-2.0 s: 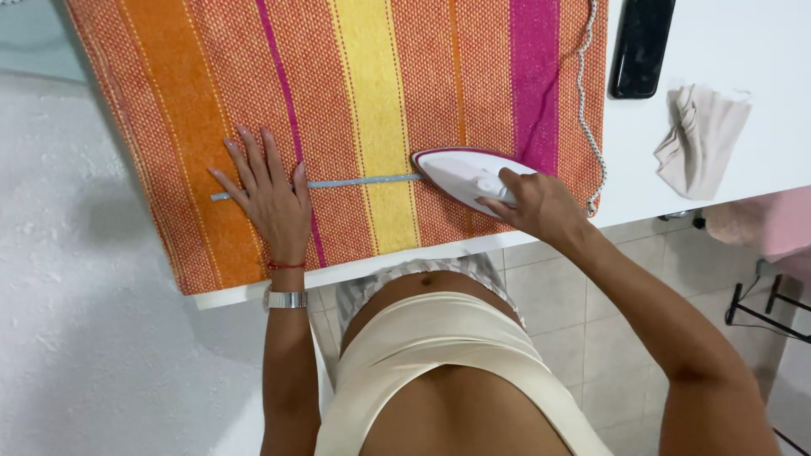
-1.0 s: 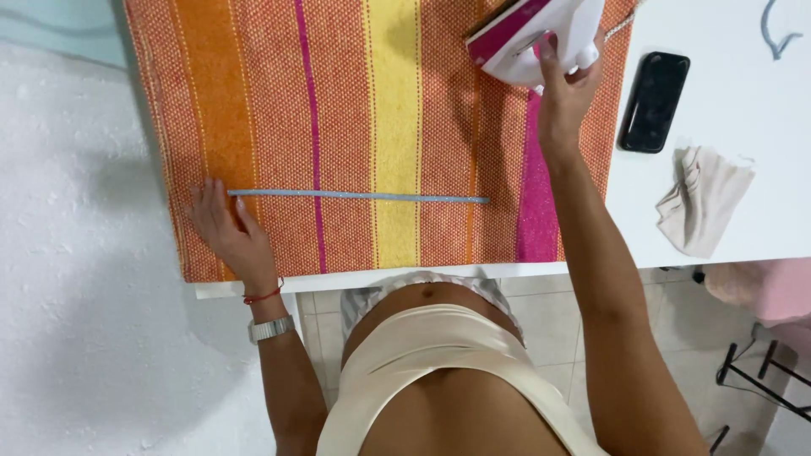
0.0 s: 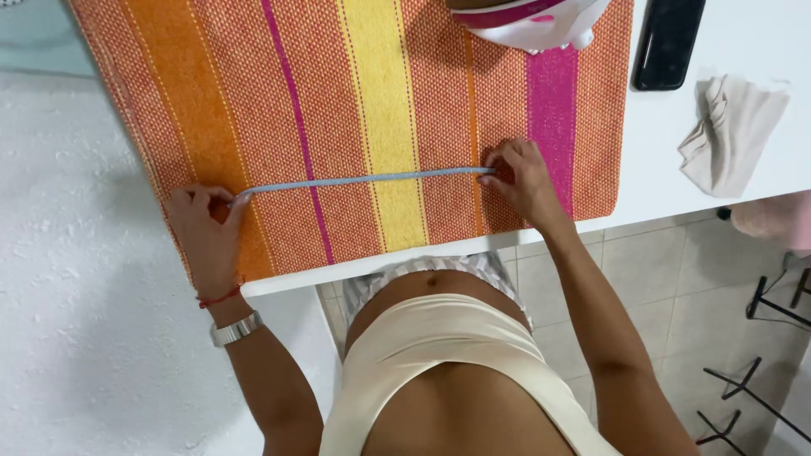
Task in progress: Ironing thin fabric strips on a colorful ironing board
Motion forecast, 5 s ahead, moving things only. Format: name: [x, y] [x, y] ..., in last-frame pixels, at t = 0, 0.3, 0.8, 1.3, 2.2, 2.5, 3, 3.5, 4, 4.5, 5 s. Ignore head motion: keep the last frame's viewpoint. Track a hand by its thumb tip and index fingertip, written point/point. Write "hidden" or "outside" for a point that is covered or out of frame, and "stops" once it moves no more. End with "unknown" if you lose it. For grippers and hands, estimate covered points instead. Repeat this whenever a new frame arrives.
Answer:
thin blue fabric strip: [366, 179] [355, 174] [335, 131] [329, 135] [340, 136] [345, 130] [339, 121] [339, 121] [339, 121] hidden hidden
left hand: [248, 194]/[230, 199] [234, 195]/[219, 193] [178, 151]/[190, 149] [375, 161]/[363, 122] [257, 176]/[203, 149] [254, 177]/[199, 149] [250, 182]/[193, 156] [392, 223]/[362, 208] outside outside outside
right hand: [482, 184]/[486, 164] [486, 171]/[488, 159] [483, 96]/[482, 106] [369, 160]/[373, 119] [453, 130]/[462, 119] [466, 115]/[468, 103] [478, 106]/[488, 98] [654, 326]/[657, 321] [742, 290]/[745, 282] unknown

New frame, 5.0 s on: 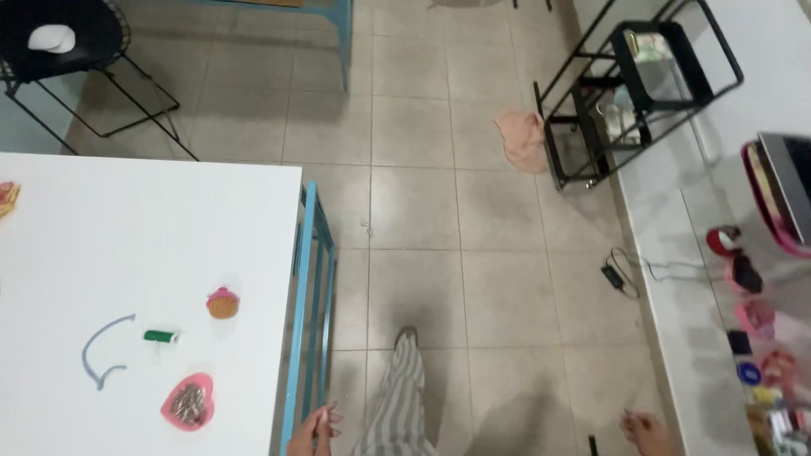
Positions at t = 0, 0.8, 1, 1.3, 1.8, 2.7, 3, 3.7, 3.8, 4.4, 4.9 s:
thin blue fabric strip: hidden hidden outside outside outside outside outside [355, 45] [368, 68] [459, 275] outside
left hand: [325, 408]/[337, 400] [379, 61]/[385, 52] [351, 38]/[353, 33] outside outside outside outside outside [359, 3]/[362, 0] [498, 254]/[470, 256] outside

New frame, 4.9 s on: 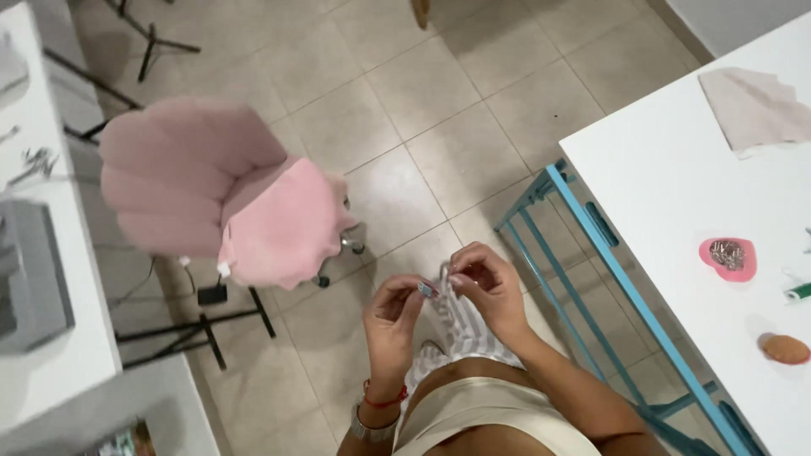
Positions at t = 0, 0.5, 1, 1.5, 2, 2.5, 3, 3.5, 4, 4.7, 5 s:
thin blue fabric strip: [431, 289] [429, 53] outside outside outside outside outside outside outside outside outside
left hand: [419, 288]/[425, 290] outside outside outside outside outside outside outside outside outside outside
right hand: [448, 277]/[450, 273] outside outside outside outside outside outside outside outside outside outside

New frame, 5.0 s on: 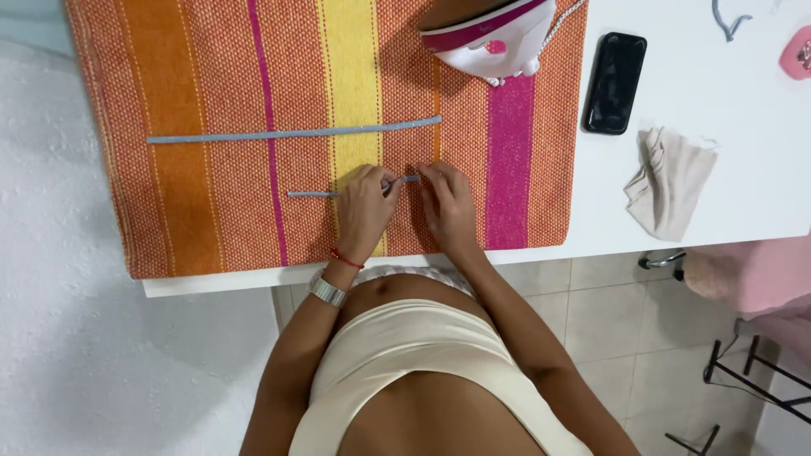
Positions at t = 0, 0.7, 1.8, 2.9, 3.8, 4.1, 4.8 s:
white and magenta iron: [489, 38] [497, 27] [482, 199] [462, 190] [450, 188] stops
thin blue fabric strip: [357, 191] [358, 188] [358, 189] [362, 187] [353, 186] [311, 186] [313, 194]
left hand: [400, 180]/[393, 185] [402, 180]/[393, 184] [396, 185]/[389, 189] [375, 182]/[370, 188] [367, 181]/[361, 187] [296, 183]/[287, 189] [360, 183]/[351, 189]
right hand: [423, 188]/[419, 168] [489, 57]/[504, 39] [480, 218]/[496, 201] [464, 212]/[475, 193] [452, 211]/[463, 191] stops

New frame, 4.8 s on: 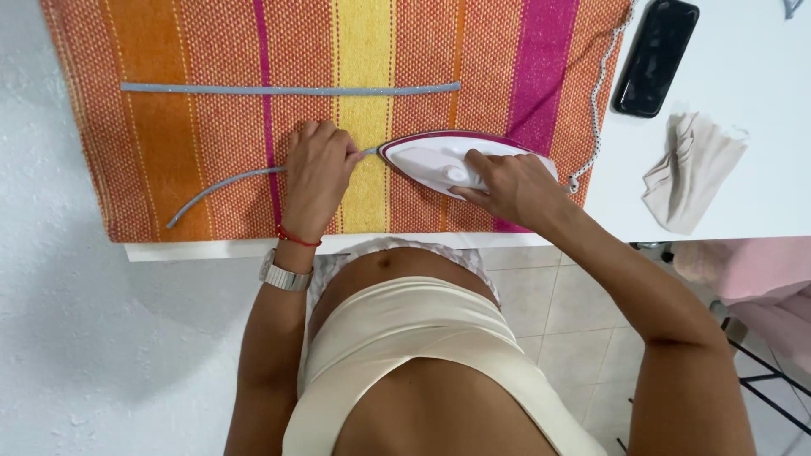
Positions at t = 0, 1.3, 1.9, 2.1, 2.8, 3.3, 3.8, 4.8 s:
white and magenta iron: [460, 166] [461, 165] [450, 161] [447, 161] [434, 159] [429, 159] [424, 156] [417, 154]
left hand: [363, 154]/[353, 160] [363, 149]/[357, 152] [355, 150]/[347, 154] [350, 147]/[345, 153] [338, 145]/[334, 148] [333, 145]/[329, 151] [322, 147]/[318, 148] [319, 147]/[312, 151]
right hand: [459, 191]/[474, 169] [459, 190]/[475, 171] [447, 187]/[463, 165] [444, 188]/[458, 166] [429, 186]/[445, 165] [425, 186]/[440, 163] [419, 184]/[433, 162] [414, 182]/[424, 156]

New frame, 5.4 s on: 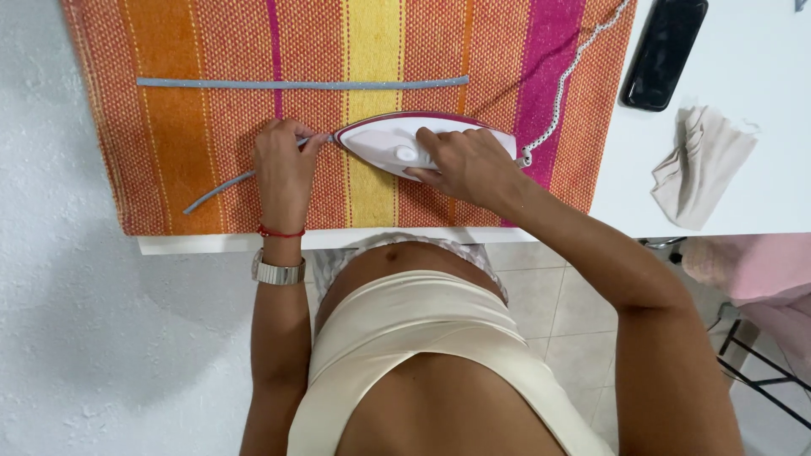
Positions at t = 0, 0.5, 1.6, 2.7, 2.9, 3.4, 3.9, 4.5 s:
white and magenta iron: [422, 147] [416, 144] [406, 145] [479, 160] [503, 164] [506, 167] [412, 146] [381, 144]
thin blue fabric strip: [317, 139] [315, 140] [308, 138] [316, 138] [314, 137] [314, 136] [305, 135] [283, 137]
left hand: [327, 138]/[314, 142] [318, 138]/[307, 142] [306, 137]/[296, 140] [308, 137]/[295, 139] [308, 137]/[294, 138] [307, 137]/[294, 138] [304, 138]/[296, 139] [285, 141]/[280, 138]
right hand: [420, 173]/[429, 149] [412, 172]/[422, 147] [399, 171]/[411, 146] [484, 182]/[503, 162] [510, 185]/[528, 166] [511, 191]/[529, 171] [410, 174]/[423, 149] [380, 175]/[392, 151]

